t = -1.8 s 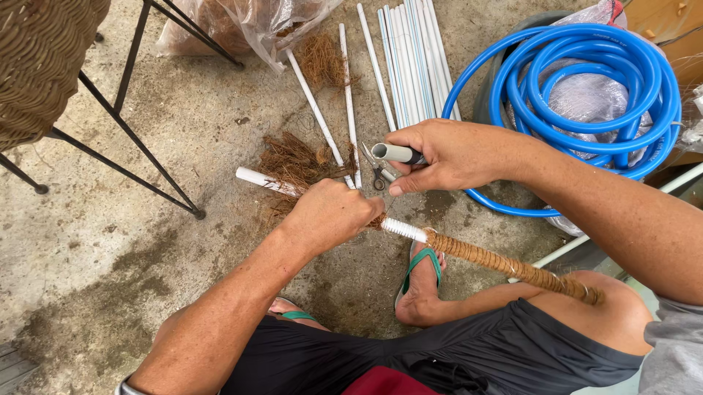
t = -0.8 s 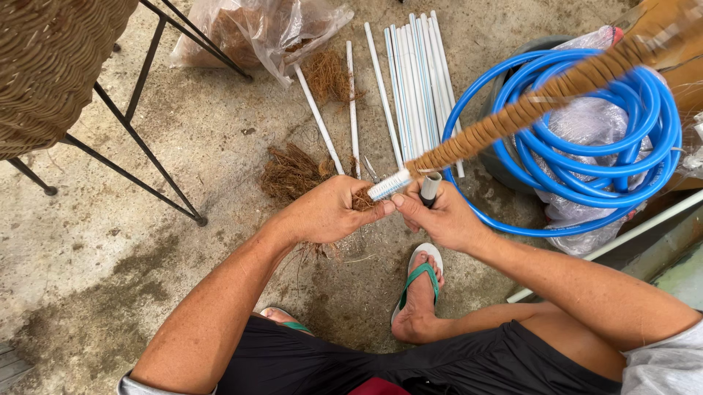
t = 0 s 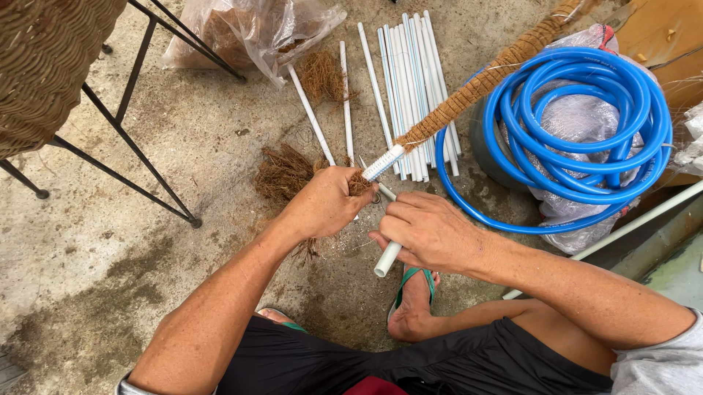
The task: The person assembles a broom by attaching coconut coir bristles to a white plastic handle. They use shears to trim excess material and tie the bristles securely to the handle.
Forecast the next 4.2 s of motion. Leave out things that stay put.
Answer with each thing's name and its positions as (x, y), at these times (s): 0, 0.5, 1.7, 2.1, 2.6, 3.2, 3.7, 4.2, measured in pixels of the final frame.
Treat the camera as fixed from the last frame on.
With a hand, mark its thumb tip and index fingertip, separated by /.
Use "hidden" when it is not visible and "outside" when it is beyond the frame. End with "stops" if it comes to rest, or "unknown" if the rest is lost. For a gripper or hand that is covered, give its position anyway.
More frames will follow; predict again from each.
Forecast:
white plastic pole wrapped in coir: (390, 157) (396, 168) (420, 239) (415, 244) (413, 226) (390, 163) (380, 141) (400, 180)
short gray plastic pipe: (392, 251) (388, 272) (428, 187) (423, 185) (411, 192) (408, 219) (387, 257) (375, 279)
left hand: (378, 192)/(372, 192) (357, 195)/(346, 188) (366, 219)/(366, 221) (366, 220)/(362, 220) (369, 234)/(367, 222) (369, 202)/(369, 203) (355, 183)/(352, 184) (350, 186)/(341, 189)
right hand: (374, 243)/(398, 235) (394, 258)/(397, 252) (402, 206)/(428, 192) (400, 209)/(420, 207) (391, 212)/(406, 216) (376, 221)/(399, 221) (393, 259)/(389, 246) (383, 264)/(390, 259)

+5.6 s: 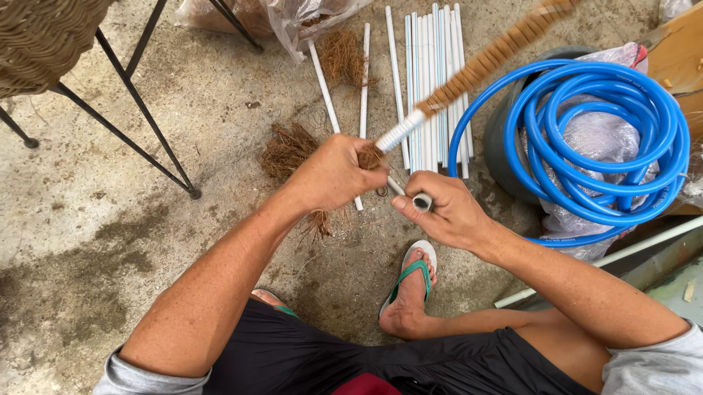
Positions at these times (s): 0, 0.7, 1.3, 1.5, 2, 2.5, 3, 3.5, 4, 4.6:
white plastic pole wrapped in coir: (408, 125) (397, 135) (430, 205) (434, 233) (421, 144) (402, 112) (421, 124) (450, 99) (487, 77) (485, 93)
short gray plastic pipe: (423, 202) (380, 245) (412, 172) (431, 154) (439, 171) (447, 177) (438, 160) (464, 139) (496, 121) (499, 135)
left hand: (384, 177)/(385, 175) (355, 164)/(340, 159) (368, 182)/(362, 181) (381, 193)/(372, 191) (390, 199)/(382, 201) (395, 191)/(389, 193) (401, 198)/(411, 180) (401, 191)/(393, 161) (390, 153)/(391, 136) (385, 161)/(390, 150)
right hand: (396, 205)/(413, 205) (386, 240)/(389, 233) (403, 187)/(414, 169) (409, 180)/(437, 169) (413, 177)/(427, 188) (403, 176)/(425, 180) (390, 170)/(385, 168) (414, 142)/(407, 135) (446, 120)/(439, 125) (446, 141)/(440, 143)

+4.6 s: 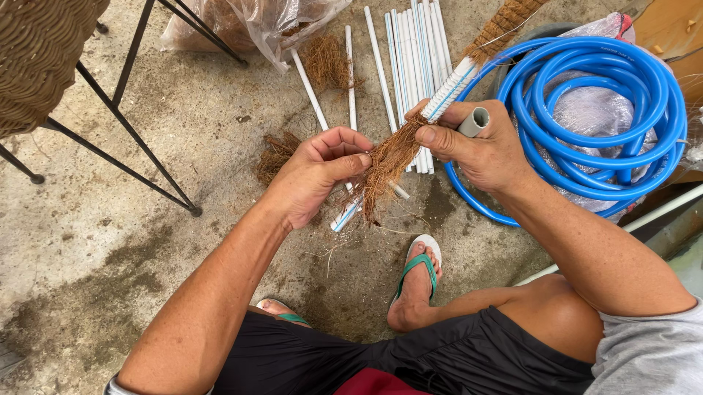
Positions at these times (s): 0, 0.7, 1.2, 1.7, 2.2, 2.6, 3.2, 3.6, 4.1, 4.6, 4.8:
white plastic pole wrapped in coir: (456, 82) (443, 74) (433, 74) (426, 87) (386, 115) (387, 108) (374, 81) (348, 55) (366, 76) (376, 95) (385, 114)
short gray plastic pipe: (473, 123) (465, 122) (458, 123) (452, 131) (414, 151) (416, 147) (420, 131) (437, 157) (424, 167) (367, 232) (360, 240)
left hand: (366, 160)/(370, 149) (395, 166)/(387, 121) (392, 174)/(395, 145) (393, 185)/(404, 156) (401, 178)/(399, 141) (392, 182)/(394, 174) (377, 159)/(376, 166) (357, 146)/(355, 156) (351, 148)/(346, 159) (336, 149)/(320, 147) (326, 147)/(318, 151)
right hand: (421, 135)/(418, 137) (413, 127)/(408, 129) (410, 130)/(401, 130) (400, 140)/(392, 128) (373, 164)/(365, 152) (372, 159)/(372, 160) (388, 140)/(374, 117) (402, 170)/(424, 170) (385, 166)/(425, 175) (352, 231)/(373, 221) (364, 237)/(369, 228)

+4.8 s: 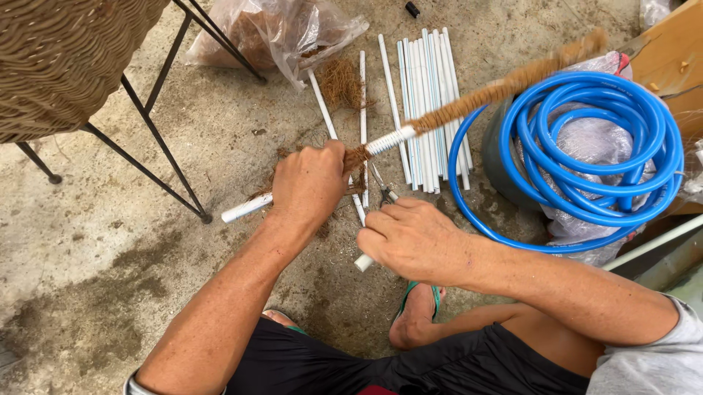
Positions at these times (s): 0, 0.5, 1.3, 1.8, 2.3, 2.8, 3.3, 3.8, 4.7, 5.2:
white plastic pole wrapped in coir: (399, 136) (417, 201) (426, 245) (412, 147) (409, 137) (422, 184) (436, 239) (425, 235) (405, 104) (413, 94)
short gray plastic pipe: (372, 255) (390, 222) (410, 178) (413, 184) (393, 235) (373, 263) (412, 185) (418, 162) (432, 177) (417, 167)
left hand: (341, 164)/(333, 167) (351, 194)/(347, 197) (363, 211)/(361, 213) (369, 201)/(368, 195) (366, 186)/(357, 178) (355, 178)/(354, 181) (387, 196)/(368, 201) (353, 212)/(360, 200) (388, 181)/(383, 178) (379, 158)/(374, 152)
right hand: (376, 252)/(382, 243) (385, 217)/(398, 211) (389, 200)/(416, 199) (395, 192)/(403, 200) (377, 236)/(401, 231) (383, 252)/(384, 244) (390, 199)/(412, 184) (388, 182)/(422, 183) (396, 181)/(413, 194) (375, 167)/(393, 150)

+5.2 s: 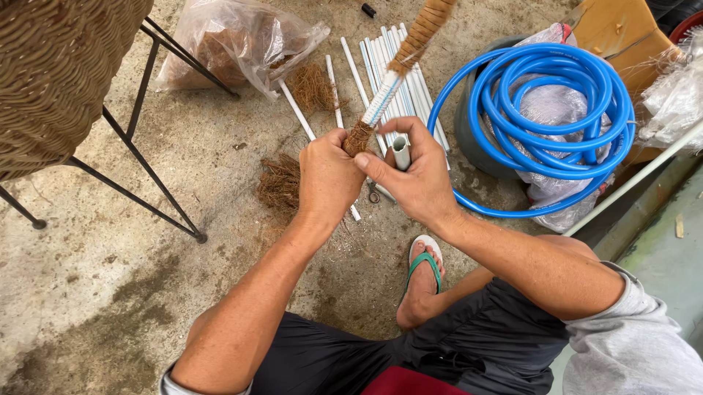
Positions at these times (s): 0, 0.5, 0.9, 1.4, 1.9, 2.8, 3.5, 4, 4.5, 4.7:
white plastic pole wrapped in coir: (387, 90) (417, 63) (435, 66) (443, 62) (424, 58) (434, 55) (429, 60) (419, 69) (422, 68) (430, 62)
short gray plastic pipe: (402, 154) (430, 118) (451, 115) (464, 111) (443, 109) (458, 108) (453, 115) (446, 121) (448, 120) (454, 116)
left hand: (365, 153)/(360, 149) (387, 158)/(365, 125) (378, 157)/(382, 142) (385, 156)/(384, 144) (381, 145)/(374, 114) (376, 158)/(380, 144) (379, 159)/(376, 153) (374, 162)/(370, 164) (372, 167)/(370, 155) (365, 160)/(370, 154)
right hand: (365, 160)/(378, 143) (391, 121)/(381, 119) (411, 122)/(423, 141) (425, 118)/(444, 139) (405, 112)/(419, 132) (419, 111)/(421, 130) (415, 118)/(422, 139) (406, 127)/(428, 150) (408, 126)/(428, 149) (414, 120)/(427, 143)

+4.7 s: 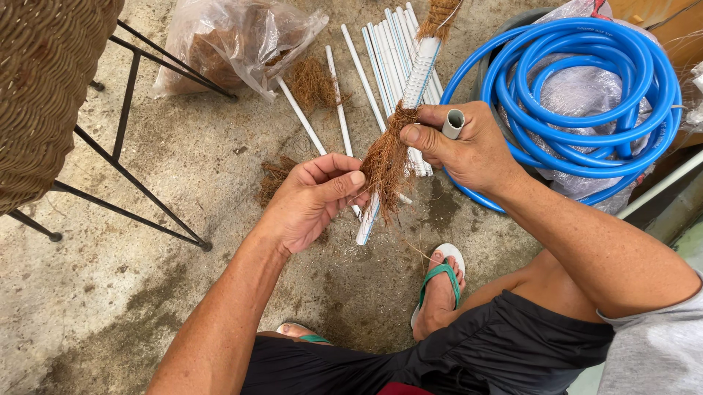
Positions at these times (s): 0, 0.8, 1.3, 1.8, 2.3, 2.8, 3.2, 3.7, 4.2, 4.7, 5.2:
white plastic pole wrapped in coir: (423, 63) (400, 72) (372, 89) (383, 78) (362, 60) (363, 61) (376, 72) (371, 68) (373, 72) (373, 72) (362, 80)
short gray plastic pipe: (453, 125) (436, 131) (411, 144) (412, 139) (408, 144) (414, 144) (420, 154) (413, 155) (409, 160) (417, 147) (417, 158)
left hand: (356, 176)/(362, 168) (324, 176)/(324, 140) (378, 171)/(357, 130) (372, 166)/(365, 138) (349, 159)/(364, 142) (340, 160)/(360, 153) (344, 166)/(362, 160) (333, 161)/(360, 148) (356, 174)/(364, 152) (355, 180)/(365, 157) (357, 181)/(370, 159)
right hand: (406, 133)/(424, 155) (391, 139)/(407, 154) (374, 151)/(372, 152) (373, 142)/(367, 145) (370, 148)/(361, 125) (376, 152)/(359, 139) (368, 165)/(364, 151) (366, 158)/(364, 145) (367, 163)/(361, 150) (372, 158)/(368, 152) (368, 164)/(366, 153)

